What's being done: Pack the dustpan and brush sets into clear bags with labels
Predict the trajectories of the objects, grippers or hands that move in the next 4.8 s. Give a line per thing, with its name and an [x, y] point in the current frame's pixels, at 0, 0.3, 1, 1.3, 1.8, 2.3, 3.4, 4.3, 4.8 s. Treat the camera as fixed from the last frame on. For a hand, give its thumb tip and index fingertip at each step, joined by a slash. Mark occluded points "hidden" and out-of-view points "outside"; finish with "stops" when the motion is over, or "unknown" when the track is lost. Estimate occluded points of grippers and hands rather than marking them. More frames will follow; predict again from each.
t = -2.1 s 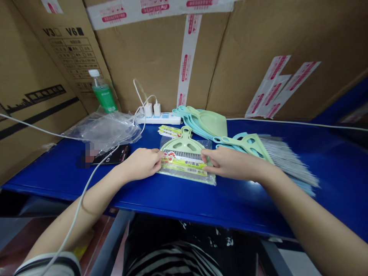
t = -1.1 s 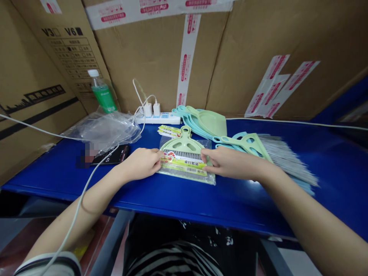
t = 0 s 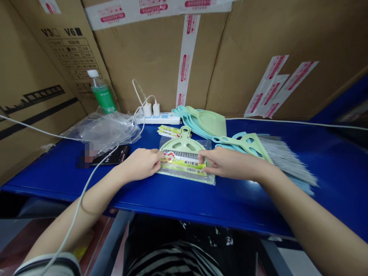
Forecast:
right hand: [204, 168]/[200, 168] [205, 169]/[201, 168] [206, 168]/[202, 167] [205, 169]/[202, 168] [204, 168]/[202, 168] [204, 169]/[201, 168] [202, 168]/[202, 167] [205, 161]/[203, 158] [204, 153]/[197, 144]

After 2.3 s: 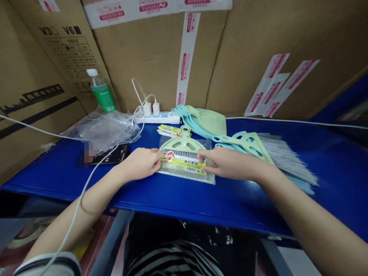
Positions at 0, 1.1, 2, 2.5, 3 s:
left hand: [157, 161]/[155, 164] [157, 160]/[155, 164] [157, 161]/[155, 164] [157, 161]/[155, 164] [165, 165]/[158, 170]
right hand: [204, 168]/[201, 167] [202, 167]/[202, 167] [204, 160]/[202, 158] [204, 153]/[197, 143] [202, 148]/[198, 141]

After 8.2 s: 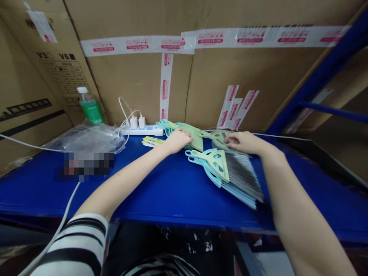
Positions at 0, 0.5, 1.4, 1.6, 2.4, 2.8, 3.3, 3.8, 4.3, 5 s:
green dustpan: [193, 137] [169, 144] [166, 177] [165, 182] [170, 182] [168, 180] [168, 180] [170, 183] stops
green brush with gray bristles: [223, 165] [225, 170] [197, 171] [184, 176] [170, 174] [162, 174] [161, 175] [163, 178] [165, 179] [166, 180]
left hand: [187, 143]/[184, 146] [167, 158]/[168, 160] [162, 194]/[164, 196] [163, 199]/[165, 198] [148, 165]/[150, 164] [141, 166]/[143, 168] [142, 167]/[146, 169] [149, 166]/[148, 169] [151, 167]/[153, 170] [151, 168]/[154, 171]
right hand: [226, 147]/[222, 147] [210, 159]/[210, 159] [183, 149]/[181, 157] [175, 156]/[170, 162] [182, 161]/[174, 151] [201, 162]/[185, 155] [203, 170]/[191, 161] [161, 186]/[155, 163] [159, 194]/[155, 165] [161, 194]/[155, 167]

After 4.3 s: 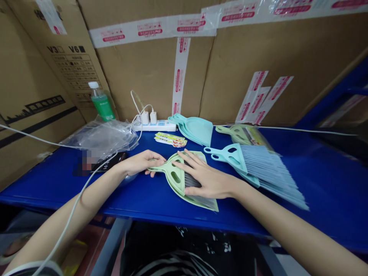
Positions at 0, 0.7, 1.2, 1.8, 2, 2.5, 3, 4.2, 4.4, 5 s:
yellow-green paper label: [171, 139] [171, 139] [171, 139] [171, 139] [169, 139] [169, 139] [181, 145] [198, 188] stops
left hand: [169, 164]/[169, 167] [169, 166]/[170, 169] [168, 169]/[169, 168] [167, 171]/[165, 171] [167, 172]/[165, 171] [167, 172]/[165, 172] stops

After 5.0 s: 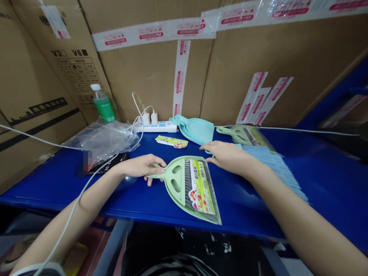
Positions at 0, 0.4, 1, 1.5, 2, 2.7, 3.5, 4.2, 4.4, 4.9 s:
green dustpan: [192, 188] [192, 188] [192, 187] [192, 187] [193, 187] [193, 186] [195, 190] [195, 190] [197, 185] [197, 179]
green brush with gray bristles: [183, 182] [183, 182] [184, 182] [184, 182] [184, 182] [184, 181] [187, 183] [187, 183] [190, 179] [190, 173]
yellow-green paper label: [201, 186] [201, 186] [201, 186] [201, 186] [201, 186] [201, 186] [205, 190] [205, 189] [208, 185] [213, 181]
stack of blue brushes: [256, 156] [260, 158] [257, 164] [256, 172] [259, 172] [268, 163] [265, 166] stops
left hand: [170, 173]/[166, 176] [170, 174]/[166, 176] [171, 173]/[166, 176] [171, 174]/[167, 176] [170, 173]/[166, 176] [171, 174]/[166, 177] [170, 169]/[171, 172] [128, 142]/[130, 139] [133, 142]/[129, 143] [137, 142]/[133, 146]
right hand: [207, 158]/[199, 151] [214, 157]/[207, 150] [213, 153]/[205, 149] [221, 154]/[212, 148] [226, 153]/[222, 151] [231, 154]/[225, 154] [186, 170]/[179, 156] [189, 155]/[186, 162] [192, 154]/[189, 161] [200, 153]/[193, 157]

